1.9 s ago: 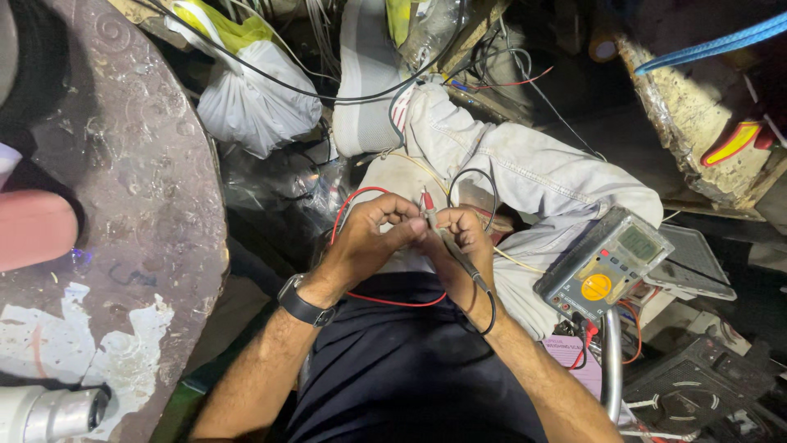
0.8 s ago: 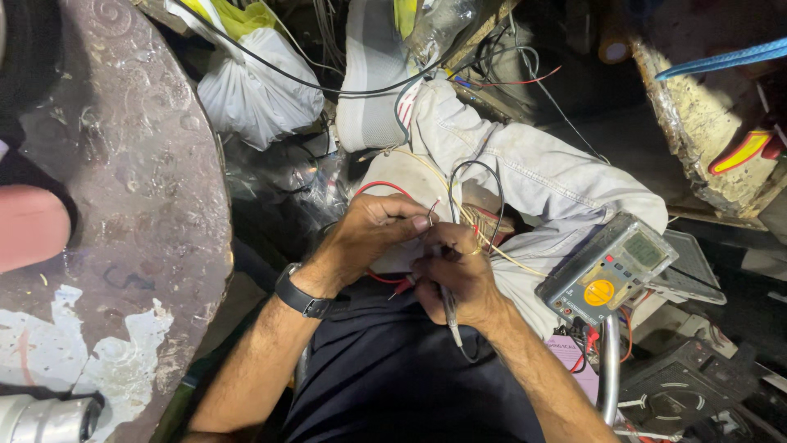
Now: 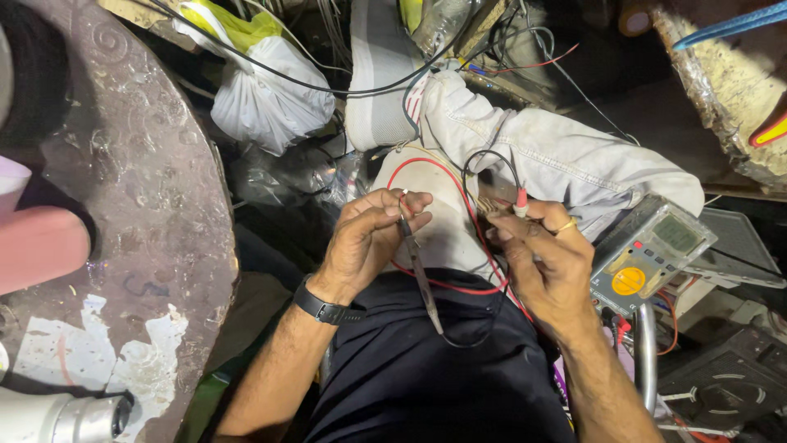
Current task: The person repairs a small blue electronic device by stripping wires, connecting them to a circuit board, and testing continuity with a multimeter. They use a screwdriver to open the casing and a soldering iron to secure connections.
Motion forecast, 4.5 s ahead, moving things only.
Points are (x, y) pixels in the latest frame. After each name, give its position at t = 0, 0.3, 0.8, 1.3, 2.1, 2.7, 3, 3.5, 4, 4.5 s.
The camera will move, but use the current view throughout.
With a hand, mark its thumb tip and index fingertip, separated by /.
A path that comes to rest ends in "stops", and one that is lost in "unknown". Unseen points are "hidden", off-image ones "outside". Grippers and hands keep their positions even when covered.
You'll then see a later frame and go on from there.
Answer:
multimeter probe with red lead: (519, 221) (453, 227) (466, 220) (562, 223) (521, 240) (533, 218) (527, 213) (511, 214) (468, 213) (466, 212)
multimeter probe with black lead: (419, 271) (431, 281) (437, 279) (447, 281) (452, 276) (457, 278) (458, 278) (450, 278) (418, 280) (419, 280)
small white connector with red and black wires: (405, 199) (410, 209) (408, 216) (418, 221) (429, 215) (439, 218) (439, 218) (427, 220) (392, 220) (392, 221)
left hand: (397, 209)/(405, 211) (402, 222)/(411, 223) (405, 228)/(409, 232) (411, 231)/(417, 238) (427, 221)/(445, 217) (432, 226)/(442, 225) (428, 227)/(447, 223) (421, 230)/(431, 227) (388, 229)/(394, 232) (387, 230)/(394, 233)
right hand: (502, 228)/(491, 206) (426, 239)/(424, 218) (442, 228)/(440, 210) (533, 215)/(579, 203) (484, 230)/(479, 212) (484, 218)/(479, 219) (474, 220)/(472, 221) (454, 223)/(451, 223) (417, 226)/(416, 224) (419, 226)/(417, 223)

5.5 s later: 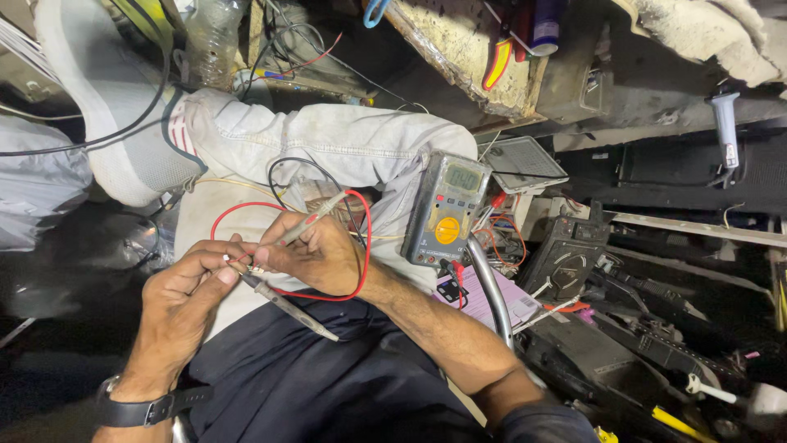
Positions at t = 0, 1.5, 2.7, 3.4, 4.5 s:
multimeter probe with red lead: (307, 221) (300, 223) (342, 217) (307, 227) (334, 218)
multimeter probe with black lead: (291, 308) (280, 311) (321, 293) (287, 309) (315, 293)
small white connector with red and black wires: (234, 262) (223, 264) (263, 249) (232, 263) (257, 250)
left hand: (231, 273)/(241, 273) (222, 274)/(232, 269) (260, 260)/(270, 258) (229, 276)/(238, 275) (251, 261)/(263, 258)
right hand: (264, 253)/(261, 254) (255, 257)/(253, 255) (295, 243)/(295, 244) (264, 261)/(264, 259) (288, 245)/(289, 243)

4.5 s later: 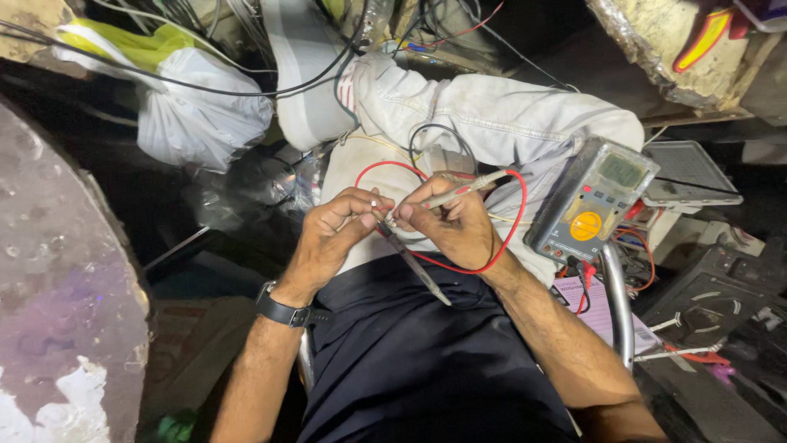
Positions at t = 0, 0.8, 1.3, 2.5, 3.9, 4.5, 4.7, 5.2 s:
multimeter probe with red lead: (455, 193) (480, 292) (490, 185) (437, 158) stops
multimeter probe with black lead: (416, 265) (457, 255) (466, 164) (395, 158) stops
small white connector with red and black wires: (378, 209) (377, 208) (407, 208) outside outside outside outside outside
left hand: (370, 218)/(380, 218) (377, 231)/(380, 211) (399, 213)/(394, 179) unknown
right hand: (405, 210)/(406, 209) (427, 249)/(442, 247) (447, 164)/(461, 141) outside outside outside outside outside

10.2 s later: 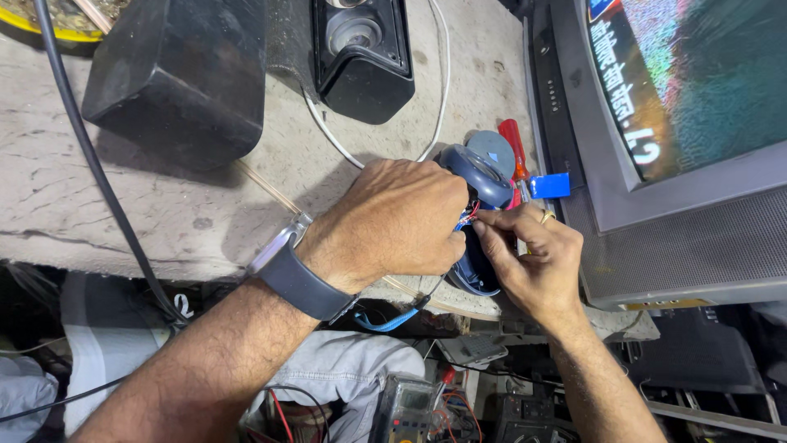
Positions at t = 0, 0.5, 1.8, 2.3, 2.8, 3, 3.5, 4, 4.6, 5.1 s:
small white connector with red and black wires: (473, 218) (489, 227) (464, 233) (466, 216) (468, 216) (471, 215) (476, 218) (474, 220) (479, 222) (488, 222)
left hand: (444, 232)/(432, 219) (474, 231)/(467, 212) (457, 235)/(455, 230) (442, 202)/(433, 195) (457, 253)/(422, 222) (463, 252)/(431, 219) (467, 260)/(439, 228) (465, 261)/(440, 224) (470, 270)/(449, 231) (474, 272)/(448, 239)
right hand: (481, 228)/(482, 212) (492, 233)/(504, 225) (469, 242)/(476, 237) (476, 228)/(481, 216) (477, 229)/(481, 217) (481, 231)/(483, 216) (488, 234)/(485, 217) (486, 233)/(484, 216) (484, 230)/(485, 221) (486, 242)/(487, 222)

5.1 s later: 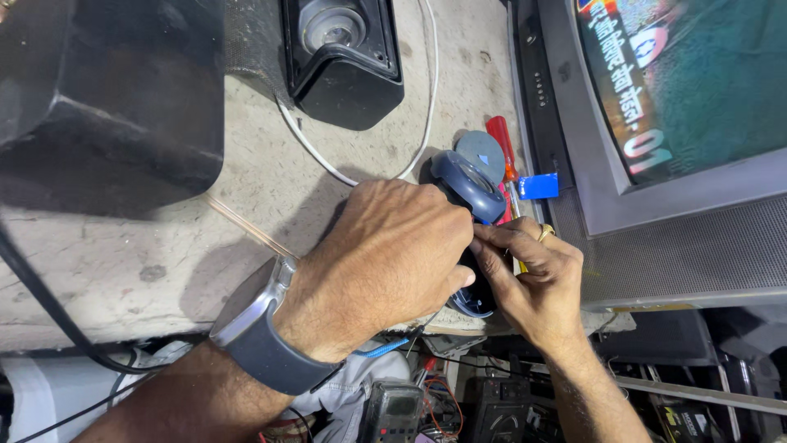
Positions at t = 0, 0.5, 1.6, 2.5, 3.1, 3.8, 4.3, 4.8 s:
small white connector with red and black wires: (478, 228) (488, 229) (476, 236) (459, 227) (469, 223) (472, 225) (463, 237) (463, 237)
small round blue speaker with open casing: (473, 273) (472, 268) (462, 267) (453, 262) (465, 266) (466, 269) (448, 258) (431, 254)
left hand: (465, 285)/(438, 251) (467, 261)/(444, 227) (471, 236)/(458, 237) (453, 304)/(419, 235) (461, 315)/(438, 246) (460, 312)/(438, 245) (437, 310)/(410, 228) (399, 217)/(394, 211)
right hand: (475, 248)/(476, 228) (490, 238)/(493, 226) (471, 245)/(481, 234) (469, 238)/(473, 227) (479, 238)/(479, 221) (480, 252)/(471, 228) (470, 262)/(486, 221) (408, 314)/(458, 287)

